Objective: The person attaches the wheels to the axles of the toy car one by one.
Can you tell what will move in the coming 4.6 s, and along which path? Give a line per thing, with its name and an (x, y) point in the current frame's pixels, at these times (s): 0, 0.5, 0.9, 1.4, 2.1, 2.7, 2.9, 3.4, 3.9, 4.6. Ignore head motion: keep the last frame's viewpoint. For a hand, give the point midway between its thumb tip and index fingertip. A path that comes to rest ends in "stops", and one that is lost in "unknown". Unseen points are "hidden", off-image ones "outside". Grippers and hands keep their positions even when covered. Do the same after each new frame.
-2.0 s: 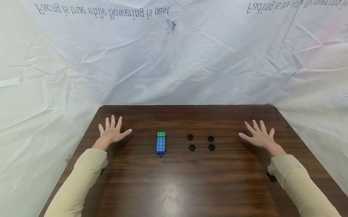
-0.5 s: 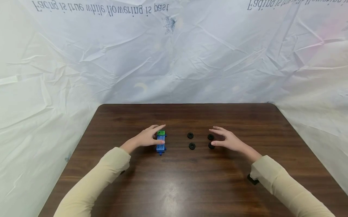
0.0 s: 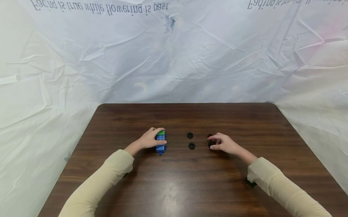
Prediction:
blue and green toy block car: (161, 142) (161, 141) (161, 141) (160, 140) (163, 139) (168, 140) (170, 141) (172, 141) (174, 142) (175, 144)
black toy wheel: (211, 145) (211, 145) (211, 145) (211, 145) (206, 139) (195, 141) (192, 142) (188, 143) (184, 146) (181, 149)
left hand: (166, 136) (166, 136) (166, 136) (163, 134) (163, 133) (167, 134) (169, 134) (170, 135) (173, 136) (173, 137)
right hand: (211, 144) (211, 147) (211, 147) (211, 146) (205, 140) (195, 142) (192, 143) (188, 145) (184, 148) (180, 152)

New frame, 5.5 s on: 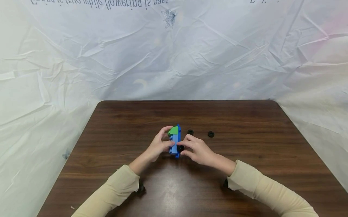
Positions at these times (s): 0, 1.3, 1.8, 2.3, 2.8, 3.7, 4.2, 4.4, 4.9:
blue and green toy block car: (175, 141) (172, 136) (171, 134) (172, 132) (172, 134) (174, 137) stops
black toy wheel: (181, 148) (179, 144) (178, 142) (178, 140) (179, 142) (179, 145) stops
left hand: (174, 135) (171, 132) (170, 130) (170, 129) (171, 130) (172, 132) stops
right hand: (180, 151) (178, 145) (177, 143) (177, 141) (178, 144) (178, 147) stops

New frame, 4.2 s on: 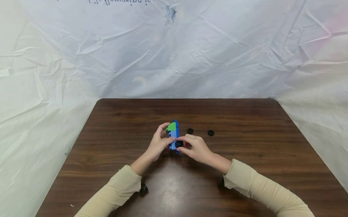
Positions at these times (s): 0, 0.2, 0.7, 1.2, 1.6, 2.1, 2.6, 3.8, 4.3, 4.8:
right hand: (178, 146) (177, 146) (177, 147) (177, 145) (177, 144) (176, 143) (176, 144) (182, 144) (197, 133) (207, 126)

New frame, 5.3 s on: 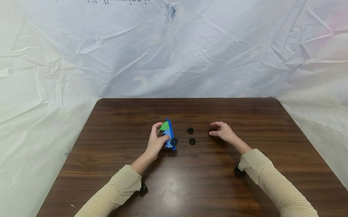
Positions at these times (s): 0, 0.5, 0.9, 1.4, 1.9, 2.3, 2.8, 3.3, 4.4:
blue and green toy block car: (168, 134) (168, 135) (168, 135) (169, 135) (169, 135) (169, 136) (170, 136) (171, 137) (173, 139)
black toy wheel: (211, 131) (212, 132) (212, 132) (212, 132) (213, 129) (212, 128) (204, 127) (195, 127) (180, 128)
left hand: (166, 130) (167, 130) (167, 131) (167, 131) (167, 131) (168, 131) (169, 132) (170, 133) (172, 134)
right hand: (212, 129) (212, 132) (212, 132) (212, 132) (213, 130) (212, 128) (203, 127) (193, 128) (179, 129)

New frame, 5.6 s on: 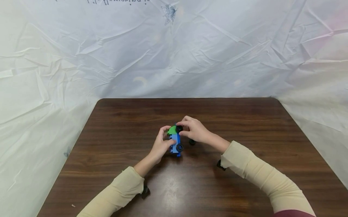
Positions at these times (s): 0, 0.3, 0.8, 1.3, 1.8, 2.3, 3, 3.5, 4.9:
black toy wheel: (179, 148) (179, 148) (180, 150) (180, 151) (178, 153) stops
black toy wheel: (179, 129) (179, 130) (180, 131) (180, 131) (180, 134) (180, 137) (179, 134) stops
right hand: (178, 130) (179, 130) (179, 132) (180, 133) (179, 135) (179, 138) (178, 134) stops

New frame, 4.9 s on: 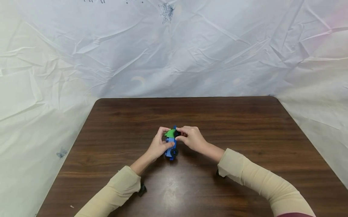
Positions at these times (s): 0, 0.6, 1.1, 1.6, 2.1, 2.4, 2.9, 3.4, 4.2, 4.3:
right hand: (176, 134) (177, 132) (177, 132) (177, 132) (178, 132) (179, 133) (181, 135) stops

